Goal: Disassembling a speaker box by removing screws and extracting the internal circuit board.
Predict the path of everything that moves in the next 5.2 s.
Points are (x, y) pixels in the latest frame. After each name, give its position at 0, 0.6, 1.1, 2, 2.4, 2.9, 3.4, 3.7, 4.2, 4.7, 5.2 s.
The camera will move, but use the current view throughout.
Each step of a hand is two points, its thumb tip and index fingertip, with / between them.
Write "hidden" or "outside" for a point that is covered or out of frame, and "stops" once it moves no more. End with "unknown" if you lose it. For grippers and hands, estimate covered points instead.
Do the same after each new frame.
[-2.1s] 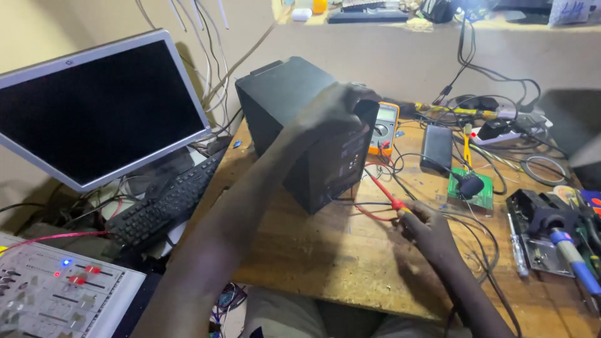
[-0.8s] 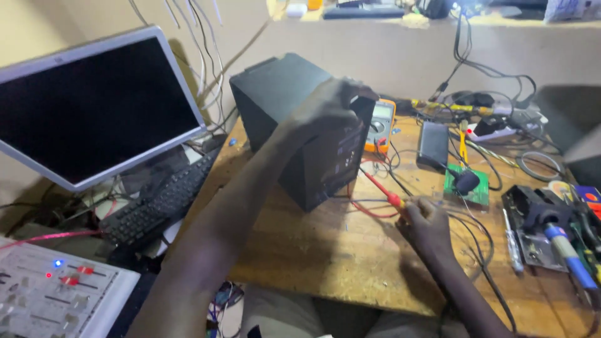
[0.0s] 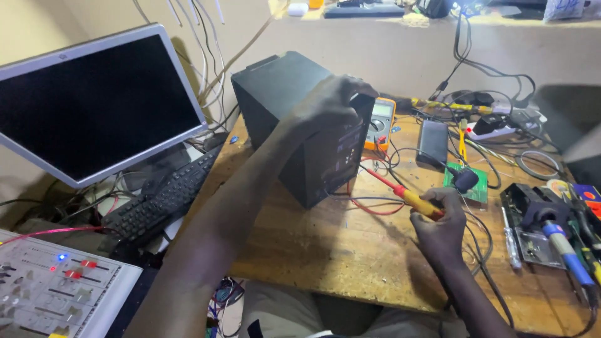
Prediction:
red and yellow screwdriver: (401, 192) (403, 189) (405, 191) (401, 194) (407, 197) (416, 194) (416, 194) (425, 184) (440, 172) (439, 159) (444, 158)
left hand: (356, 119)/(379, 92) (355, 120)/(382, 92) (359, 121)/(381, 94) (357, 119)/(379, 95) (380, 176)/(384, 157) (360, 164)/(361, 169) (366, 165)/(371, 165) (384, 179)/(389, 180) (418, 179)/(415, 181) (432, 156)/(419, 156) (447, 131)/(447, 131)
right hand: (414, 210)/(427, 196) (423, 212)/(442, 189) (436, 193)/(436, 186) (414, 208)/(423, 191) (417, 214)/(420, 202) (426, 212)/(429, 202) (425, 214)/(428, 203) (428, 203)/(428, 188) (419, 171)/(417, 180) (424, 157)/(422, 165) (430, 153)/(423, 167)

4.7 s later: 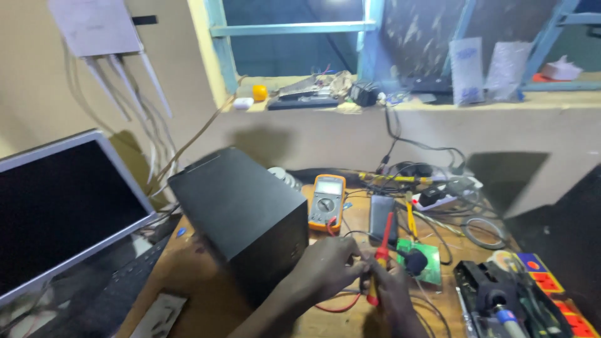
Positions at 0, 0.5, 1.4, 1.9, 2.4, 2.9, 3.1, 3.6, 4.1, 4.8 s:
red and yellow screwdriver: (381, 255) (385, 255) (464, 238) (484, 247) (480, 265) (428, 261) (407, 271) (376, 271) (400, 281) (366, 282)
bubble wrap pouch with blue writing: (467, 71) (467, 71) (467, 71) (478, 81) (451, 183) (409, 291) (391, 309) (361, 294) (351, 305) outside
left hand: (366, 266)/(356, 263) (376, 241)/(378, 236) (451, 99)/(446, 95) (472, 83)/(471, 86) (443, 207)/(428, 214) (376, 296)/(378, 290) (358, 304)/(358, 302) (375, 331)/(361, 270) (342, 313)/(335, 288) outside
right hand: (366, 254)/(366, 261) (371, 250)/(367, 265) (446, 238)/(445, 237) (460, 246)/(460, 233) (457, 261)/(462, 260) (411, 281)/(401, 263) (399, 274)/(384, 267) (366, 290)/(369, 299) (375, 294)/(373, 292) (354, 296)/(356, 274)

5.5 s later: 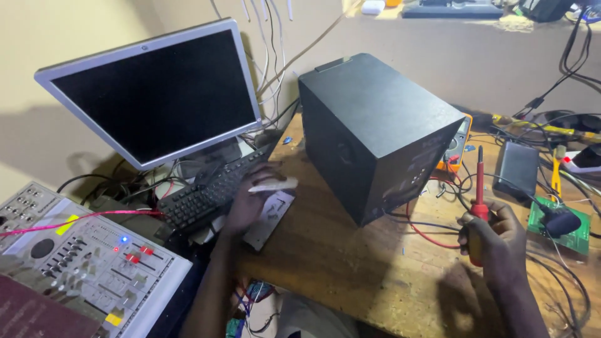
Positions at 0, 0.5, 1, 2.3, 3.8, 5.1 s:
red and yellow screwdriver: (479, 209) (474, 211) (446, 209) (461, 209) (488, 208) (512, 249)
bubble wrap pouch with blue writing: (273, 185) (273, 192) (285, 201) stops
speaker rear panel with circuit board: (410, 172) (410, 172) (411, 174) (419, 183) (456, 252) (451, 263)
left hand: (277, 187)/(282, 179) (260, 198)/(270, 178) (360, 191)/(328, 159) (385, 200)/(357, 188) (400, 261)/(405, 265) (382, 241)/(382, 241)
right hand: (467, 217)/(474, 206) (466, 216)/(467, 206) (421, 214)/(427, 207) (427, 200)/(442, 184) (486, 222)/(468, 221) (482, 253)/(481, 239)

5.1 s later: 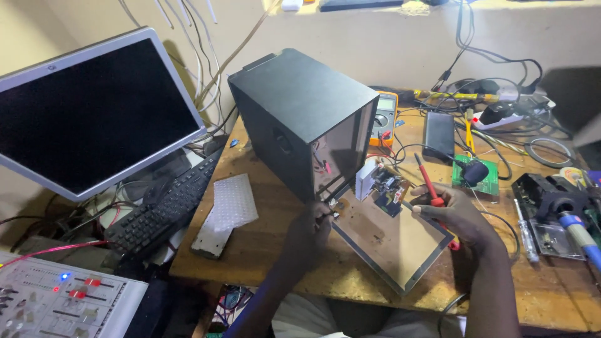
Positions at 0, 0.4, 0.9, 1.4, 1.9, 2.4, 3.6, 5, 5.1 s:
speaker rear panel with circuit board: (390, 223) (389, 222) (388, 223) (390, 221) (391, 224) (398, 222) (387, 237) (374, 238) (375, 239)
left hand: (329, 218)/(330, 218) (327, 216)/(329, 197) (331, 213)/(330, 193) (357, 194)/(349, 168) (374, 182)/(374, 166) (385, 171)/(378, 164) (375, 176)/(374, 165) (358, 181)/(358, 167) (362, 181)/(359, 168)
right hand: (414, 209)/(413, 198) (411, 210)/(409, 196) (408, 210)/(408, 193) (408, 210)/(409, 193) (411, 214)/(410, 198) (412, 211)/(411, 197) (413, 197)/(412, 194) (417, 194)/(415, 193) (418, 193)/(416, 193)

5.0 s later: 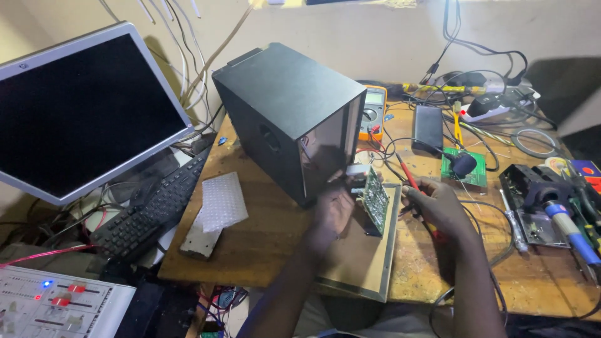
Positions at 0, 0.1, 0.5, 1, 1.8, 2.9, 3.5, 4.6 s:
red and yellow screwdriver: (418, 192) (417, 190) (417, 190) (418, 195) (511, 205) (462, 142) (459, 155) (469, 69)
speaker rear panel with circuit board: (364, 235) (365, 236) (366, 237) (366, 232) (351, 215) (366, 225) (393, 196) (424, 100)
black power cord with plug: (462, 165) (462, 165) (462, 165) (462, 165) (462, 165) (449, 157) (440, 163) (452, 80)
left hand: (347, 178)/(347, 164) (351, 178)/(348, 165) (363, 177)/(360, 164) (358, 177)/(357, 161) (329, 168)/(328, 158) (342, 173)/(343, 167) (378, 144)/(373, 130) (393, 164)/(392, 140)
right hand: (405, 189)/(404, 189) (407, 189)/(405, 188) (407, 191)/(406, 188) (404, 198)/(403, 192) (493, 196)/(499, 194) (454, 150)/(451, 150) (421, 166)/(417, 137) (427, 92)/(446, 67)

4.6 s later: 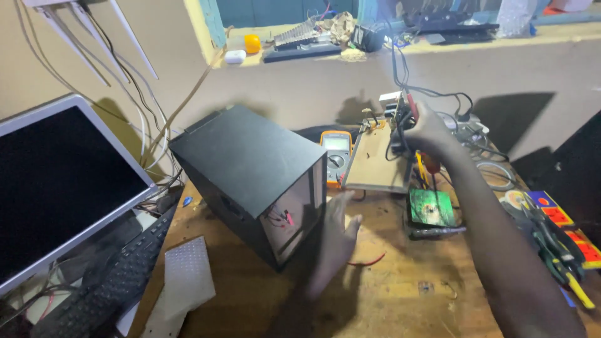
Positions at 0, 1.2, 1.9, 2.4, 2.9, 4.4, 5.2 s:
black speaker box: (252, 184) (252, 184) (252, 187) (249, 190) (248, 183) (255, 204) (254, 201)
red and yellow screwdriver: (418, 120) (437, 168) (375, 216) (362, 213) (323, 207) (318, 218) (305, 207)
speaker rear panel with circuit board: (381, 150) (367, 147) stops
black power cord with plug: (404, 131) (403, 146) stops
left hand: (360, 216)/(356, 192) (341, 216)/(342, 211) (324, 215)/(300, 192) (300, 227)/(289, 219) (254, 224)/(220, 208) (214, 177)/(199, 164) (209, 176)/(203, 162)
right hand: (383, 143)/(397, 117) (428, 158)/(427, 151) (365, 205)/(354, 194) (344, 218)/(347, 200) (292, 205)/(310, 202) (326, 241)/(327, 212) (315, 227)/(322, 206)

